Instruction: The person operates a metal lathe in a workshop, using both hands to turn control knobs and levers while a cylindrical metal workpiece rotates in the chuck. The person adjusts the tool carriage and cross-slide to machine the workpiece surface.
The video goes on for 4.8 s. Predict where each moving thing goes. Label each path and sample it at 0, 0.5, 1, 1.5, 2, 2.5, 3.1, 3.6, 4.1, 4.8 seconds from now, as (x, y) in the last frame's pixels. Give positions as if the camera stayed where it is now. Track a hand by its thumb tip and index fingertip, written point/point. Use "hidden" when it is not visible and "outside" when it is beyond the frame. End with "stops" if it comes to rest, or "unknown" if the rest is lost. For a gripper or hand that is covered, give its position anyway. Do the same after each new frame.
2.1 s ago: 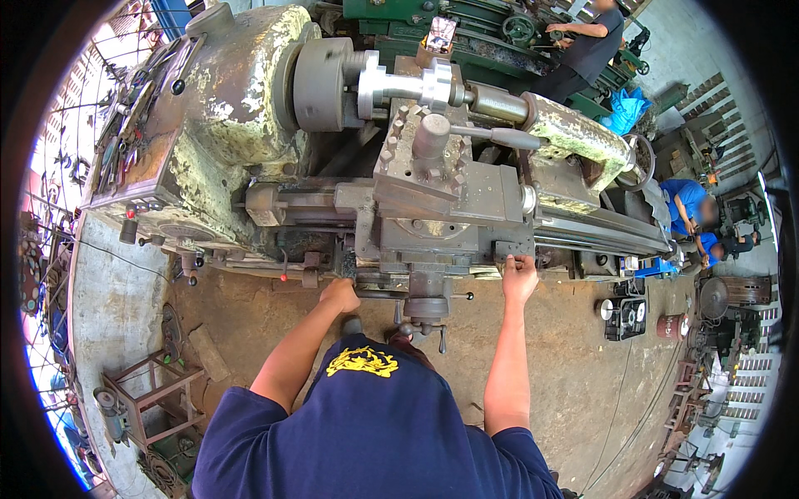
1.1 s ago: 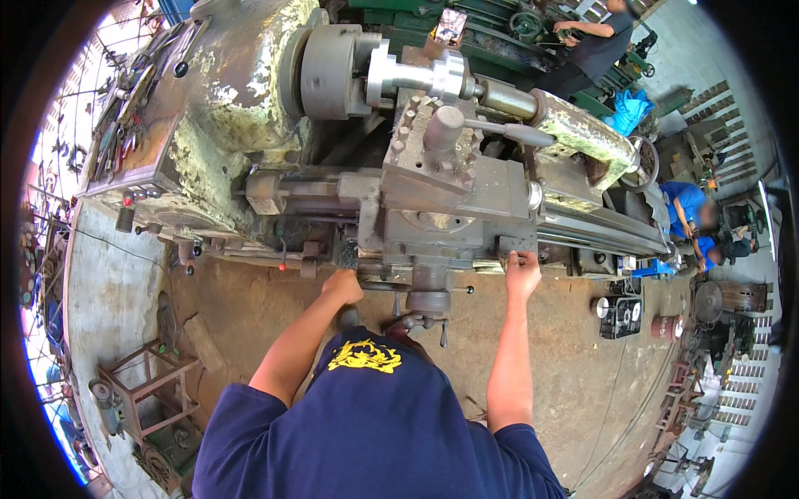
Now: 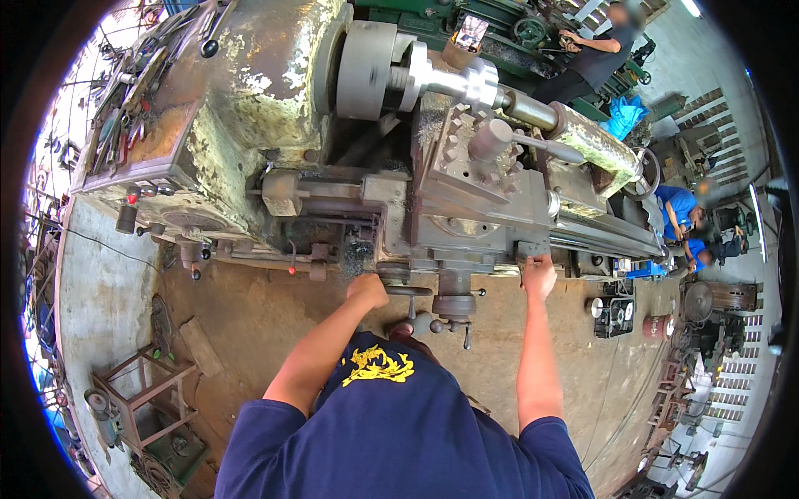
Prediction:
red-tipped control lever: (538, 263) (539, 262) (538, 263) (537, 265) (535, 264) (530, 283) stops
right hand: (529, 259)/(534, 262) (529, 257)/(535, 261) (529, 258)/(535, 261) (530, 258)/(535, 261) (527, 258)/(534, 262) (482, 295)/(488, 291) (452, 308)/(472, 294) (527, 273)/(535, 272) (524, 275)/(530, 280) (524, 275)/(529, 281)

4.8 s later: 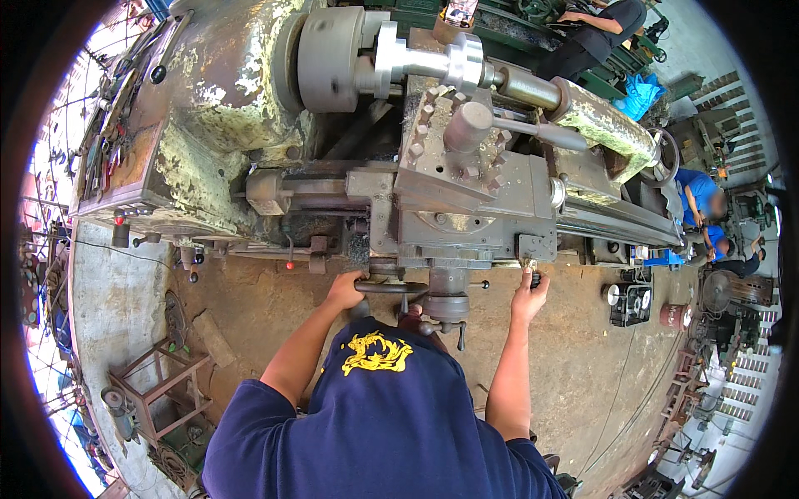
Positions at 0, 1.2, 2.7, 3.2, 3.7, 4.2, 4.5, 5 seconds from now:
right hand: (528, 269)/(533, 275) (528, 269)/(533, 274) (528, 269)/(532, 276) (525, 272)/(531, 276) (488, 289)/(487, 293) (497, 280)/(484, 283) stops

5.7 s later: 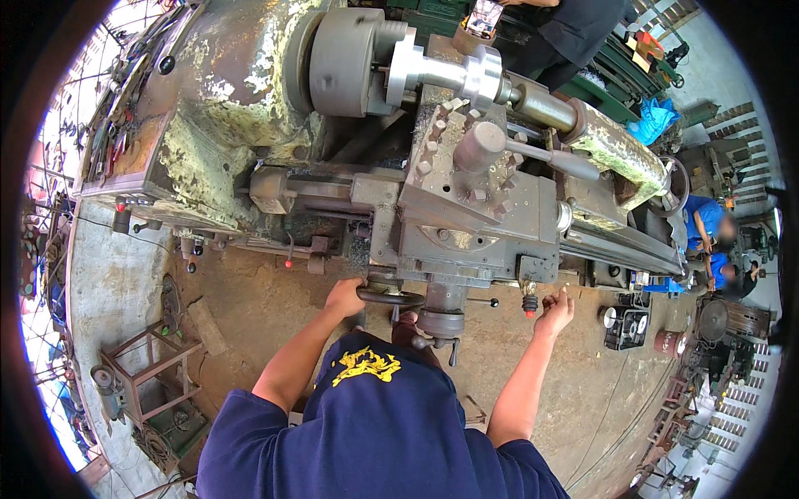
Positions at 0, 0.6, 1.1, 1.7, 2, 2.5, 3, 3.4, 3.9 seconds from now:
red-tipped control lever: (529, 302) (544, 283) stops
right hand: (560, 290)/(559, 290) (536, 273)/(544, 274) stops

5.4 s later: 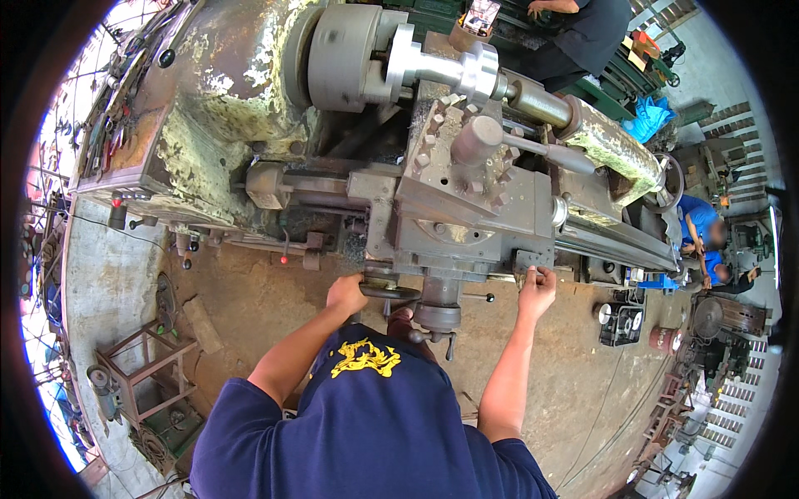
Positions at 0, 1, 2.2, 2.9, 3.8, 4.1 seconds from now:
dark carriage handwheel: (388, 292) (389, 293) (376, 300) (370, 305) stops
red-tipped control lever: (541, 278) (540, 278) (536, 281) (529, 287) (522, 292) (519, 298)
left hand: (363, 294)/(362, 281) (362, 294)/(361, 281) (402, 302)/(392, 302) (354, 309)/(352, 313) (367, 301)/(367, 308) (338, 302)/(334, 281)
right hand: (532, 268)/(537, 270) (532, 268)/(538, 269) (528, 273)/(533, 274) (519, 281)/(525, 280) (513, 288)/(522, 283) (414, 331)/(453, 303)

